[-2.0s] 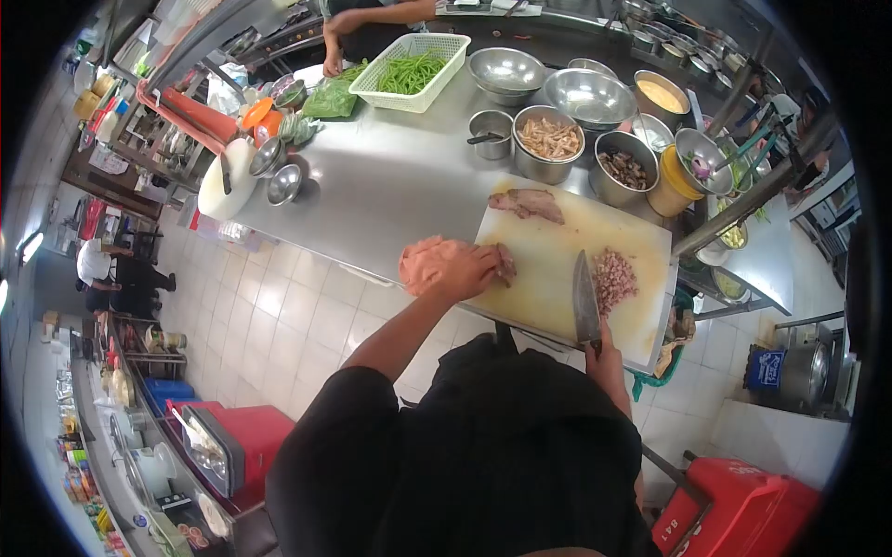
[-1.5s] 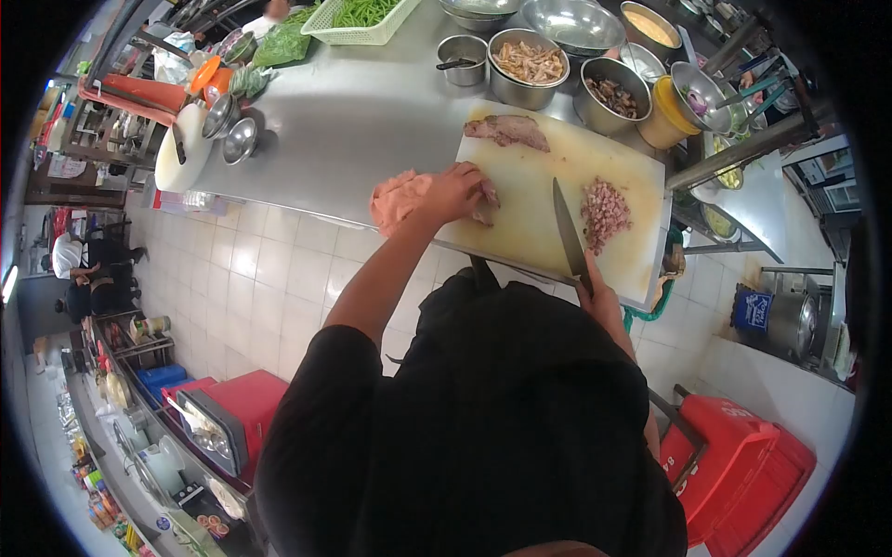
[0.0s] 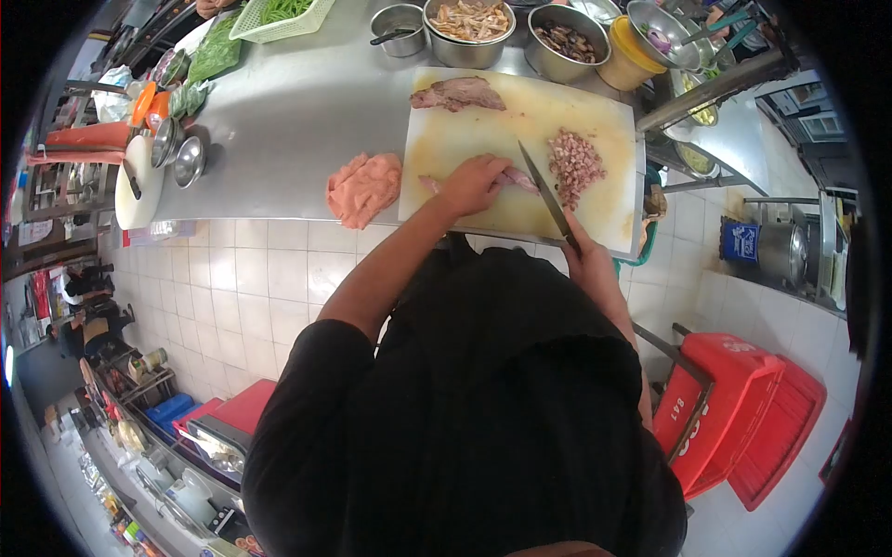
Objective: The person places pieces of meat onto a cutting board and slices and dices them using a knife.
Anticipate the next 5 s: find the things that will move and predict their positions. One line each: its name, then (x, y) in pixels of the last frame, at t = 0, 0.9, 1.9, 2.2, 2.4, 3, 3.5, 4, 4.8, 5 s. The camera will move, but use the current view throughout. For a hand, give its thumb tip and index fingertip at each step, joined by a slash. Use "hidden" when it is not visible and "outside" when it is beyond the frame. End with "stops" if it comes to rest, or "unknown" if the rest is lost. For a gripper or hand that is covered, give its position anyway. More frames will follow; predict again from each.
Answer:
large kitchen knife: (548, 195) (549, 192) (555, 188) (551, 198) (551, 208) (550, 189) (525, 184) (514, 170) stops
left hand: (498, 182)/(509, 163) (501, 185)/(493, 179) (505, 192)/(509, 182) (509, 190)/(511, 181) (507, 186)/(508, 176) (502, 182)/(507, 175) (500, 181)/(503, 176) stops
right hand: (566, 247)/(568, 209) (570, 244)/(571, 207) (584, 233)/(578, 197) (578, 246)/(573, 211) (575, 252)/(569, 219) (568, 246)/(573, 206) (559, 236)/(548, 193) (545, 217)/(536, 177) (554, 234)/(542, 190) (547, 226)/(537, 184)

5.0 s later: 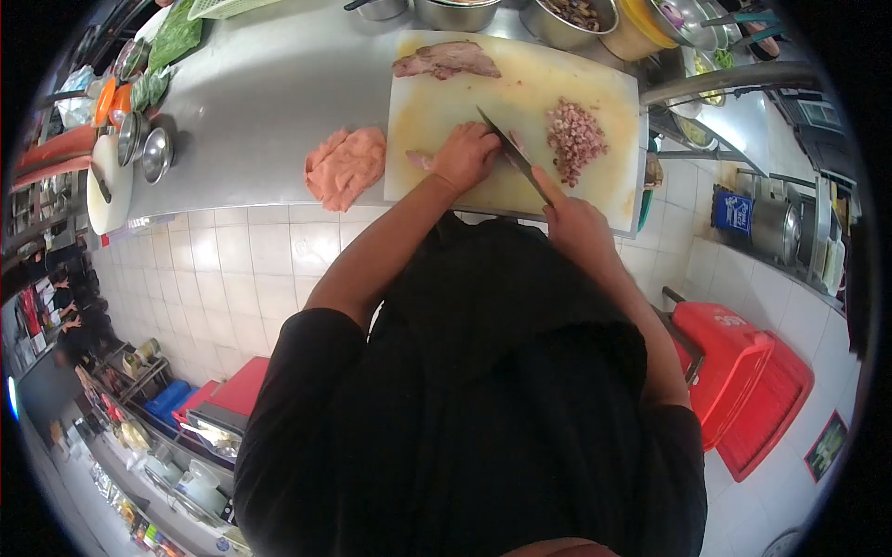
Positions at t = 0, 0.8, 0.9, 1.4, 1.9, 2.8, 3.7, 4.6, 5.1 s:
large kitchen knife: (513, 155) (504, 157) (509, 156) (518, 160) (495, 165) (488, 152) (536, 153) (588, 161) (559, 163)
small strip of meat: (421, 159) (438, 162) (440, 163) (450, 165) (479, 160) (480, 160) (483, 154) hidden hidden
left hand: (493, 152)/(494, 148) (476, 131)/(476, 126) (454, 128)/(452, 125) (438, 164)/(438, 156) (466, 167)/(467, 161) (468, 163)/(468, 159) (470, 163)/(472, 155) (487, 160)/(511, 143) (516, 173)/(519, 143)
right hand: (548, 210)/(538, 163) (535, 207)/(533, 165) (533, 207)/(532, 165) (542, 211)/(542, 170) (538, 221)/(526, 177) (526, 204)/(514, 159) (556, 218)/(565, 172) (597, 218)/(610, 180) (574, 219)/(581, 180)

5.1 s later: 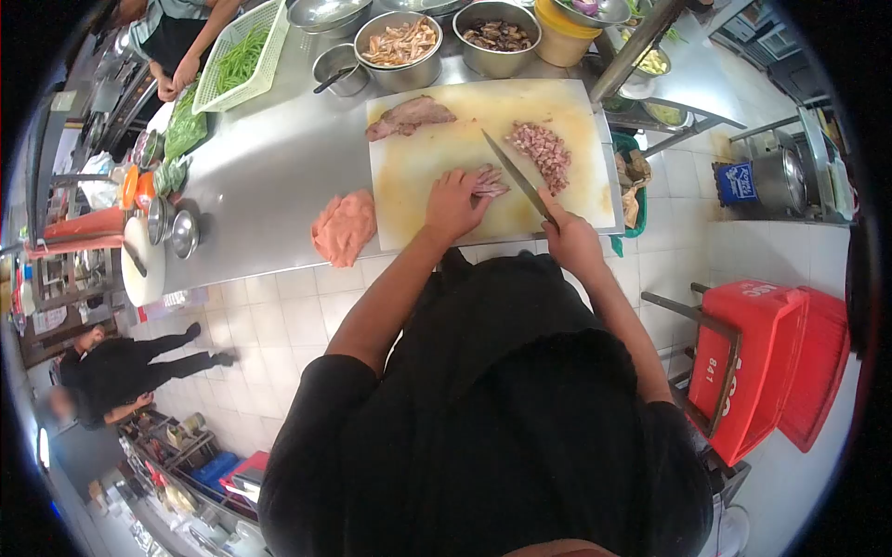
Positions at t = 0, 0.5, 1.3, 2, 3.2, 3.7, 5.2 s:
large kitchen knife: (519, 178) (524, 177) (522, 175) (504, 176) (489, 165) (515, 163) (518, 165)
right hand: (548, 226)/(542, 187) (552, 227)/(548, 187) (546, 226)/(545, 185) (544, 219)/(529, 182) (526, 216)/(515, 178) (546, 211)/(540, 175) (546, 228)/(538, 185)

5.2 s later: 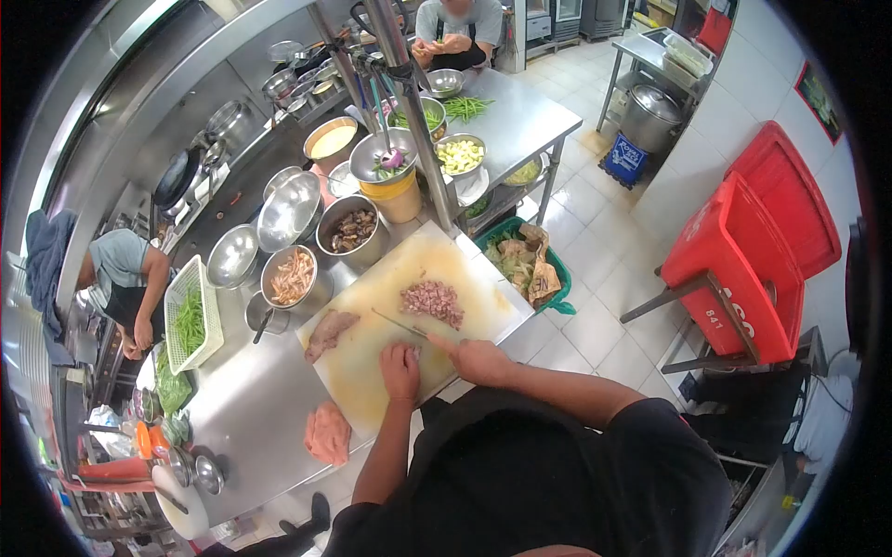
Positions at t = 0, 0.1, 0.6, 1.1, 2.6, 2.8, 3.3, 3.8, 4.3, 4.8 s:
large kitchen knife: (410, 330) (410, 330) (409, 329) (408, 332) (394, 348) (387, 343) (405, 316) (398, 352) (393, 343) (392, 356)
right hand: (458, 361)/(433, 335) (458, 361)/(432, 335) (459, 360)/(431, 334) (461, 363)/(430, 337) (442, 364)/(413, 346) (435, 361)/(408, 342) (448, 342)/(425, 317) (448, 369)/(419, 349) (436, 359)/(411, 338) (448, 374)/(418, 355)

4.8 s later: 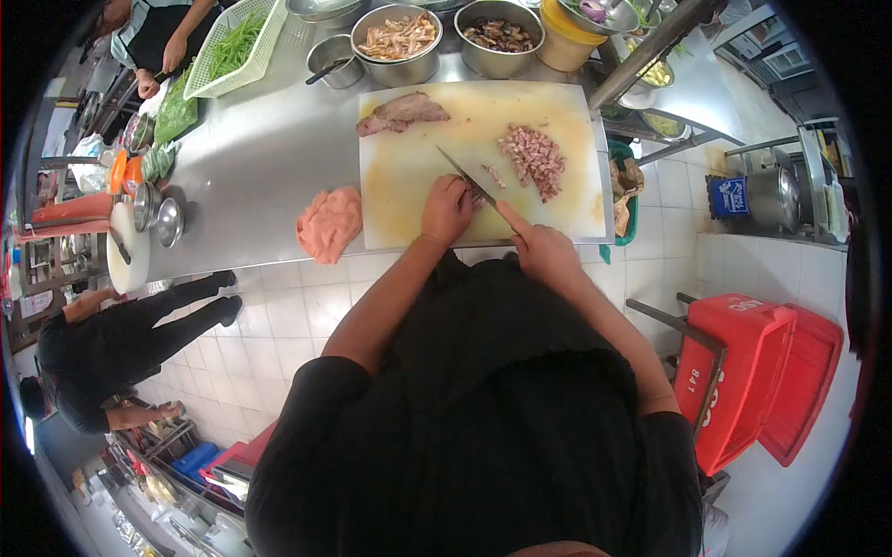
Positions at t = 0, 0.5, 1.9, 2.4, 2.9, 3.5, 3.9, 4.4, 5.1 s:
large kitchen knife: (471, 182) (459, 169) (463, 183) (454, 179) (455, 191) (443, 185) (439, 188) (437, 185) (446, 191)
pink piece of meat: (475, 199) (476, 196) (470, 204) (467, 202) (463, 206) (455, 206) (450, 208) (474, 185) (482, 181)
left hand: (467, 192)/(467, 189) (467, 192)/(466, 188) (460, 199)/(461, 196) (458, 198)/(458, 197) (455, 204)/(455, 199) (449, 208)/(447, 203) (448, 211)/(447, 208) (414, 206)/(413, 200) (348, 204)/(338, 194)
right hand: (517, 242)/(501, 200) (506, 226)/(491, 190) (510, 242)/(496, 201) (499, 235)/(484, 198) (508, 250)/(489, 211) (492, 235)/(475, 195) (486, 231)/(467, 194) (475, 218)/(457, 178) (484, 232)/(475, 195)

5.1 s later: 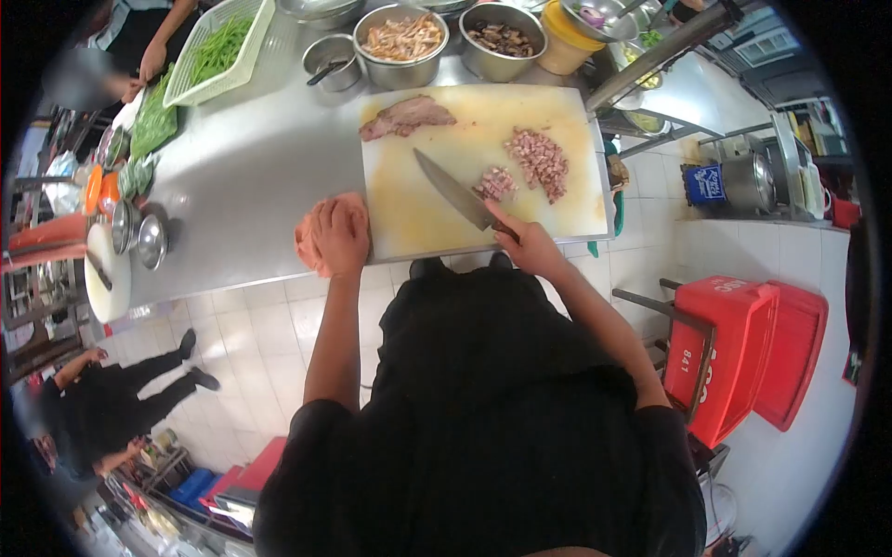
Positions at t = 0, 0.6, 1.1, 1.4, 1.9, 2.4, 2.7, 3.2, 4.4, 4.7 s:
large kitchen knife: (460, 196) (580, 144) (577, 134) (553, 145) (589, 151) (585, 149) (583, 151) (582, 152) (583, 160) (583, 160)
left hand: (355, 213)/(343, 203) (350, 207)/(341, 195) (351, 204)/(343, 195) (353, 201)/(344, 192) (353, 196)/(340, 189) (351, 198)/(336, 192) (349, 196)/(336, 191) (347, 197)/(332, 192) (353, 195)/(338, 195) (346, 195)/(333, 189)
right hand: (500, 236)/(490, 199) (587, 189)/(599, 165) (592, 180)/(596, 159) (578, 182)/(580, 160) (590, 202)/(603, 182) (590, 203)/(599, 180) (589, 205)/(600, 183) (588, 206)/(599, 182) (677, 138)/(668, 139) (702, 145)/(697, 149)

